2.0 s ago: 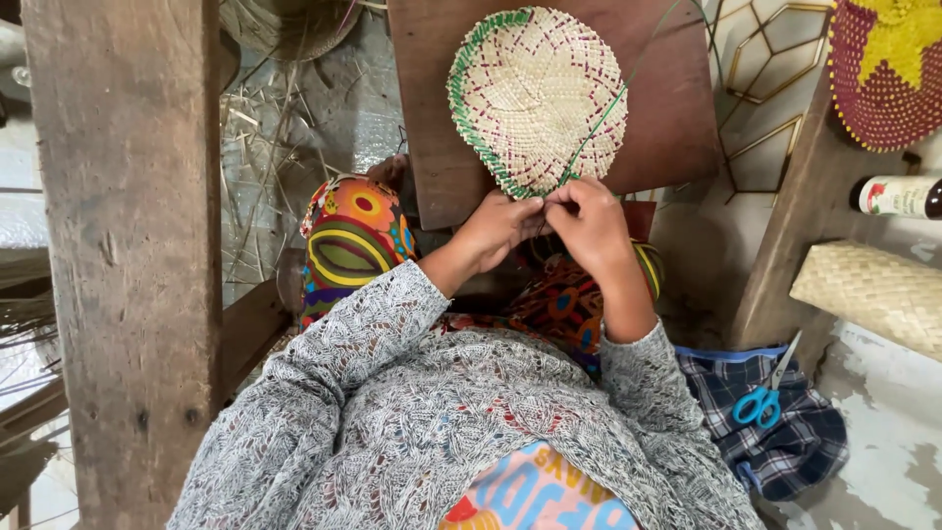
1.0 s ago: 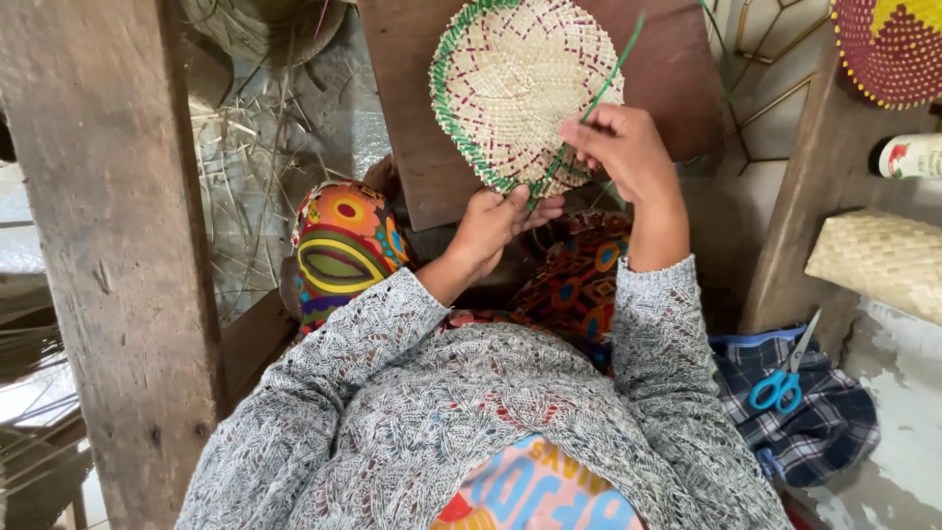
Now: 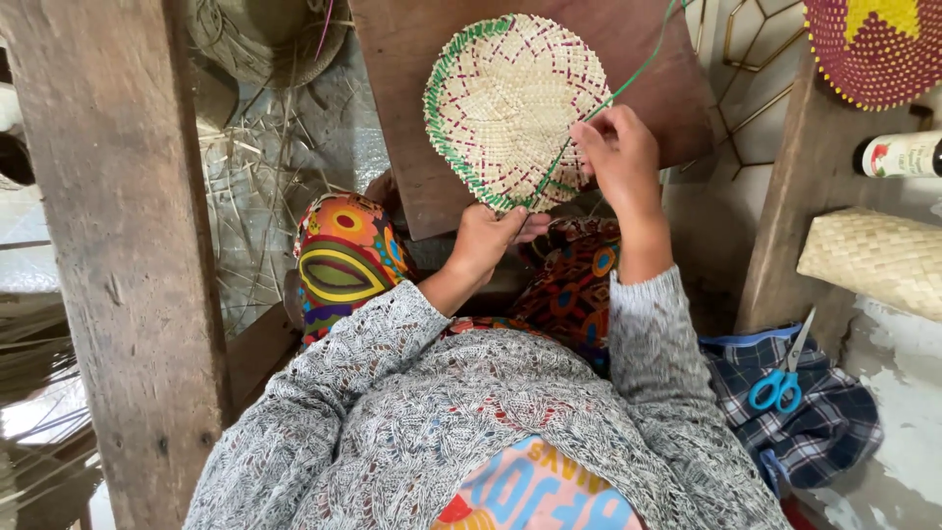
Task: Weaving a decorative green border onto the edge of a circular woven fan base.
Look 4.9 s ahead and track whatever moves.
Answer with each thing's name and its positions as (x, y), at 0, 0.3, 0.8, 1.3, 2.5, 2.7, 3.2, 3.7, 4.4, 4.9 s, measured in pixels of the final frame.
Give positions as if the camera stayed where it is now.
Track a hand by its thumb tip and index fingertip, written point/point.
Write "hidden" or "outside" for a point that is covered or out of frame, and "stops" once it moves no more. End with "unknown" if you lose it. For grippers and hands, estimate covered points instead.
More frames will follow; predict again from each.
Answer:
round woven straw fan base: (518, 112) (512, 108) (492, 122) (494, 122) (474, 120) (473, 121) (476, 118) (497, 126) (492, 128) (507, 97)
green weaving strip: (596, 112) (576, 115) (570, 108) (565, 115) (593, 107) (499, 151) (513, 114) (558, 138) (554, 122) (538, 243)
left hand: (525, 208)/(538, 216) (529, 202)/(532, 212) (527, 214)/(520, 214) (517, 221)/(510, 223) (517, 211)/(532, 221) (517, 206)/(526, 212) (528, 201)/(530, 203) (535, 212)/(533, 206) (537, 200)/(539, 202) (547, 167)/(564, 172)
right hand: (579, 125)/(587, 133) (566, 212)/(559, 230) (588, 184)/(578, 200) (555, 176)/(557, 181) (662, 109)/(655, 79) (543, 39)/(530, 4) (528, 221)/(527, 238) (494, 294)/(499, 315) (525, 254)/(513, 254) (439, 426)/(424, 430)

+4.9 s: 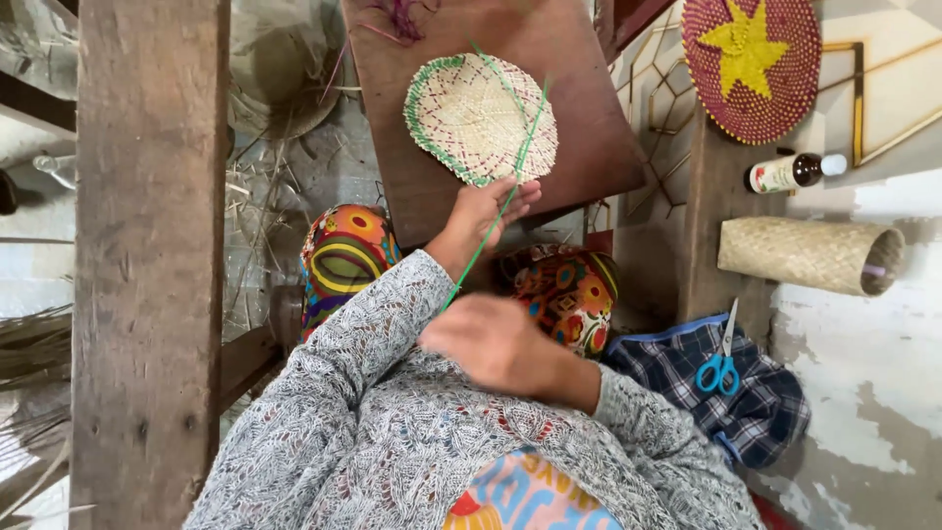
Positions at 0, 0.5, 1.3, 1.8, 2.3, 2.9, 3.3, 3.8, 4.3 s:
left hand: (515, 178)/(529, 184) (510, 188)/(518, 193) (508, 191)/(510, 186) (508, 190)/(510, 186) (508, 192)/(511, 188) (512, 193)/(517, 197) (513, 193)/(515, 188) stops
right hand: (434, 337)/(420, 343) (485, 255)/(486, 245) (493, 248)/(489, 240) (496, 251)/(491, 241) (499, 249)/(494, 240) (495, 228)/(496, 220) (502, 231)/(500, 222) (499, 223)/(498, 218) (514, 203)/(518, 207)

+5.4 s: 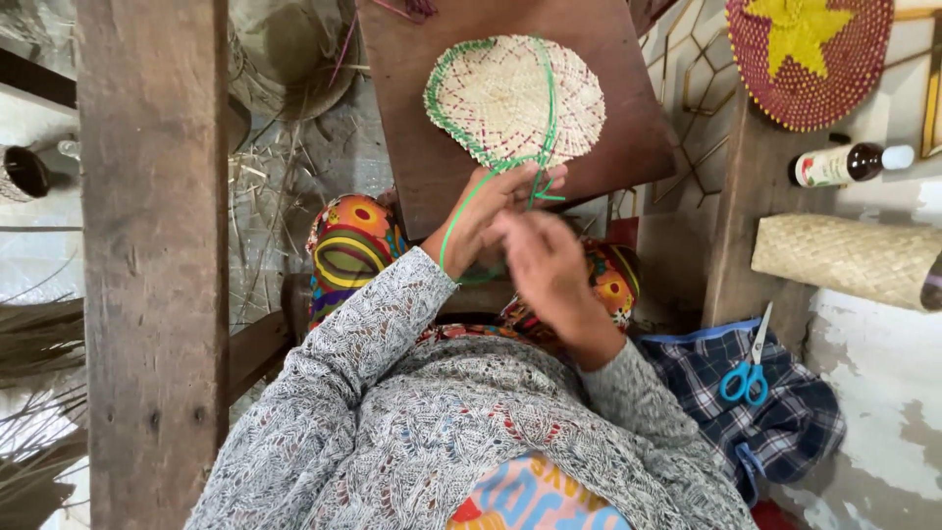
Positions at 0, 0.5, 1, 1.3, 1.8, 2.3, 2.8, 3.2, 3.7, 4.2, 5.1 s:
round woven straw fan base: (515, 103) (516, 111) (505, 112) (506, 112) (506, 113) (511, 116) (503, 128) (500, 124) (484, 120) (500, 119) (519, 134)
green weaving strip: (543, 162) (554, 278) (573, 281) (532, 184) (603, 200) (599, 211) (567, 225) (559, 238) (556, 235) (561, 235) (483, 298)
left hand: (541, 169)/(542, 167) (543, 165)/(540, 173) (538, 162)/(535, 173) (537, 171)/(535, 176) (540, 176)/(541, 179) (539, 183)/(537, 186) (509, 206)/(501, 201) (523, 207)/(514, 208) (505, 189)/(496, 200) (529, 175)/(520, 180) (521, 204)/(513, 203)
right hand: (524, 222)/(514, 206) (530, 213)/(516, 213) (475, 290)/(458, 286) (523, 213)/(516, 214) (524, 219)/(524, 226) (472, 322)/(469, 326) (540, 180)/(537, 177) (521, 193)/(533, 196) (517, 186)/(517, 193) (514, 228)/(513, 240) (491, 258)/(499, 263)

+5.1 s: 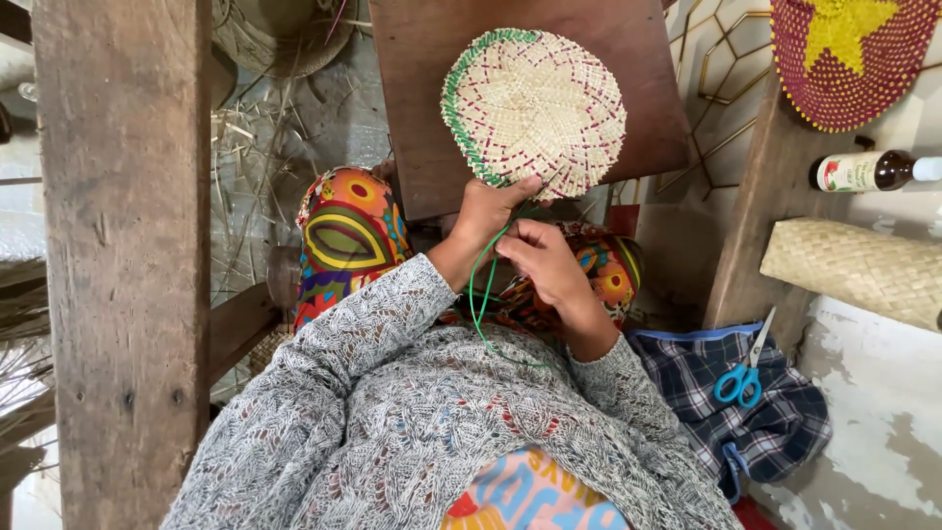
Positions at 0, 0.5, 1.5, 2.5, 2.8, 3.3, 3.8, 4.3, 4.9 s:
round woven straw fan base: (533, 113) (539, 106) (548, 93) (540, 102) (543, 103) (533, 97) (527, 101) (518, 94) (517, 94)
green weaving strip: (483, 287) (504, 276) (561, 189) (479, 253) (466, 245) (501, 181) (588, 116) (547, 43) (558, 66)
left hand: (529, 190)/(520, 188) (538, 173)/(530, 170) (527, 186)/(522, 180) (520, 177)/(515, 197) (511, 176)/(506, 191) (507, 168)/(508, 189) (499, 172)/(500, 192) (499, 166)/(490, 177) (501, 168)/(491, 176)
right hand: (495, 247)/(504, 253) (557, 170)/(555, 159) (557, 157)/(557, 153) (590, 148)/(590, 143) (570, 183)/(569, 178) (568, 150)/(559, 157) (686, 24)/(685, 31) (596, 100)/(596, 106) (577, 122)/(574, 129)

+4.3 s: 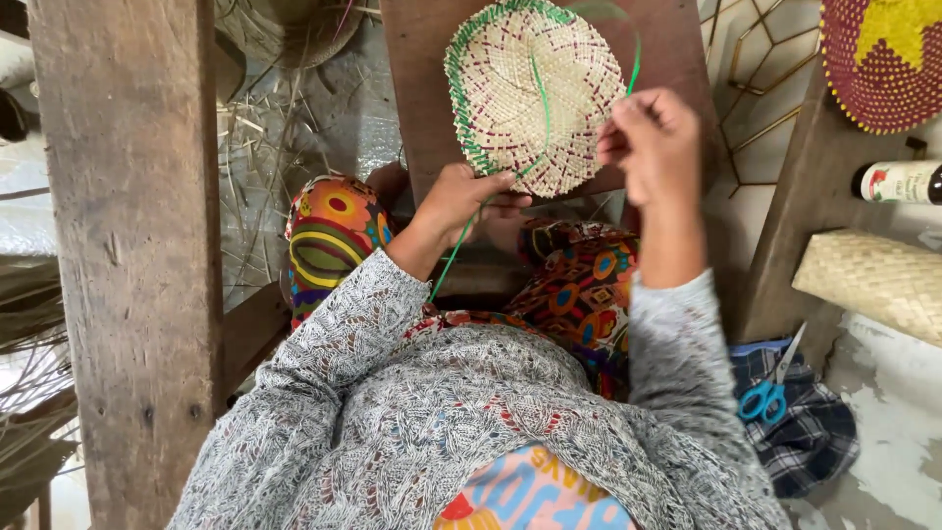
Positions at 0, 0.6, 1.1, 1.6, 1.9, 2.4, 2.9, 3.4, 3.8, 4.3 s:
green weaving strip: (567, 44) (578, 65) (570, 79) (587, 123) (576, 135) (576, 152) (600, 125) (573, 155) (592, 130) (684, 57)
left hand: (514, 173)/(504, 185) (515, 176)/(505, 182) (515, 180)/(511, 179) (520, 180)/(519, 175) (516, 176)/(513, 176) (522, 174)/(520, 179) (533, 182)/(538, 179) (529, 184)/(534, 184) (527, 182)/(537, 194) (524, 179)/(533, 197)
right hand: (619, 106)/(619, 113) (598, 126)/(594, 132) (593, 131)/(592, 138) (570, 142)/(576, 148) (584, 139)/(584, 145) (554, 161)/(568, 155) (580, 191)/(578, 189) (555, 166)/(565, 152) (631, 66)/(622, 96) (672, 44)/(661, 55)

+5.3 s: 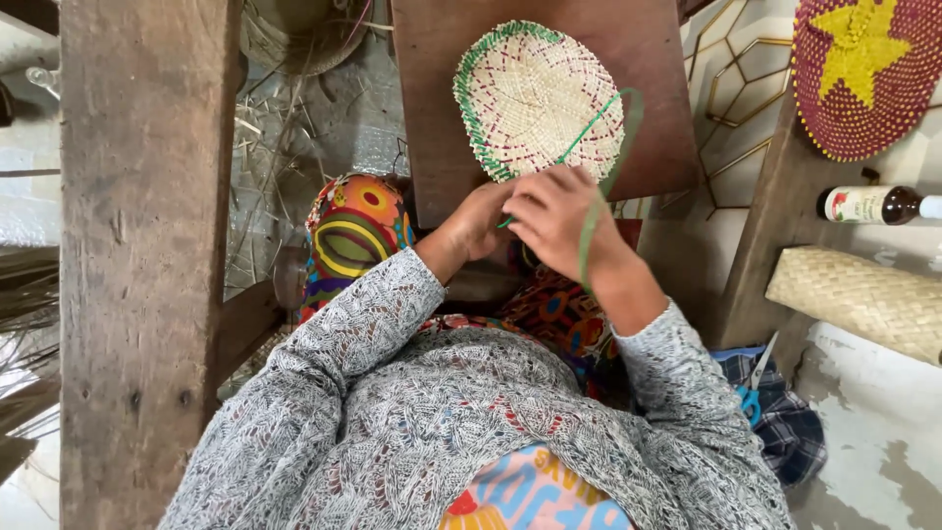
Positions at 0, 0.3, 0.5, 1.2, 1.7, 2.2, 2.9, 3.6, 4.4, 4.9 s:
round woven straw fan base: (539, 106) (538, 109) (536, 109) (547, 111) (553, 121) (551, 119) (556, 123) (557, 126) (555, 130) (516, 105)
green weaving strip: (626, 100) (643, 116) (642, 125) (654, 126) (648, 125) (639, 106) (656, 124) (696, 97) (684, 97) (649, 184)
left hand: (523, 177)/(526, 194) (529, 168)/(543, 185) (538, 175)/(552, 195) (535, 185)/(543, 202) (536, 184)/(548, 202) (539, 188)/(553, 209) (540, 190)/(551, 218) (543, 196)/(537, 232) (547, 211)/(536, 242) (530, 188)/(541, 207)
right hand: (507, 223)/(510, 206) (540, 183)/(536, 178) (561, 176)/(565, 167) (530, 211)/(526, 203) (614, 133)/(619, 137) (566, 167)/(576, 166) (627, 124)/(630, 125) (590, 153)/(582, 154) (589, 147)/(597, 148) (691, 188)/(689, 193)

